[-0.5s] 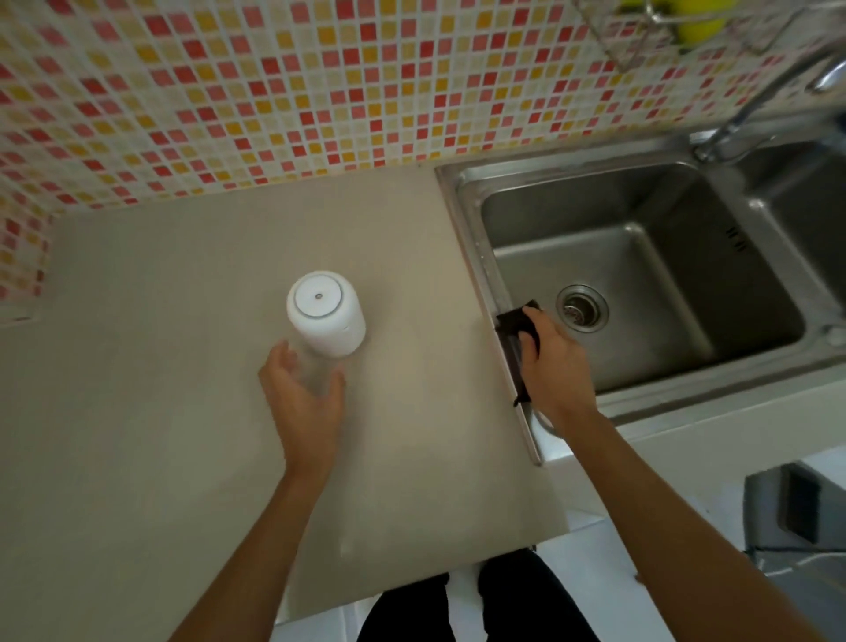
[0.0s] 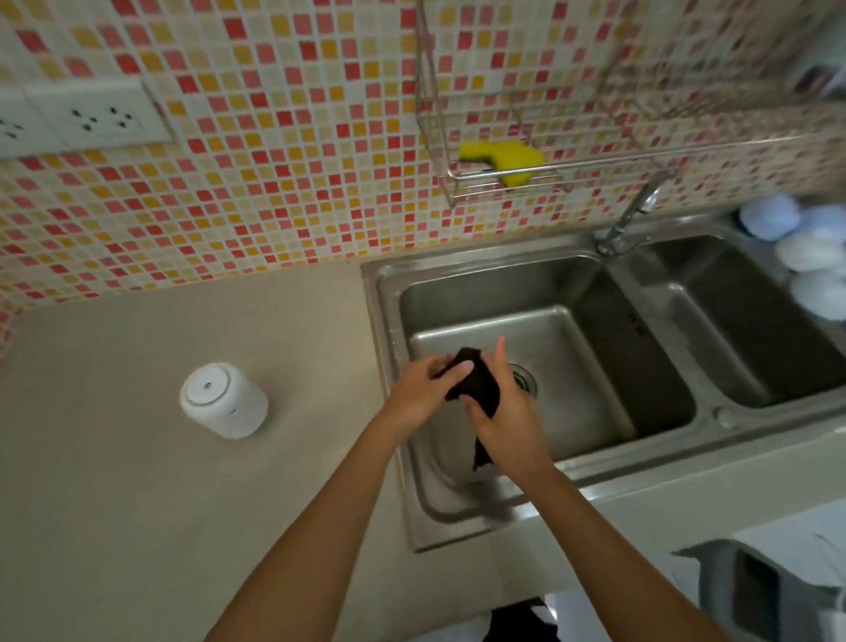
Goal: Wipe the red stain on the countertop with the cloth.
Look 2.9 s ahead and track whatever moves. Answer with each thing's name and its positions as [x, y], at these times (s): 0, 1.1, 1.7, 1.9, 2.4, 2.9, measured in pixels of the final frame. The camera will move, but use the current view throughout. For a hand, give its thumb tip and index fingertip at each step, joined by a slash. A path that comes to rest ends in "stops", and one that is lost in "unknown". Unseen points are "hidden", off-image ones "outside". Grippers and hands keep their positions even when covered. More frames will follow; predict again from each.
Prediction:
black cloth: [476, 390] [616, 127] [578, 146] [576, 148] [576, 147] [599, 138]
yellow and green sponge: [504, 161] [504, 161] [504, 161] [507, 189] [507, 149] [534, 136]
left hand: [475, 361]/[461, 364] [599, 66]/[585, 62] [554, 130]/[486, 110] [529, 164]/[483, 137] [503, 155]/[489, 114] [553, 155]/[507, 114]
right hand: [463, 396]/[500, 337] [631, 74]/[638, 48] [579, 148]/[567, 119] [581, 150]/[569, 131] [586, 149]/[574, 136] [625, 127]/[601, 146]

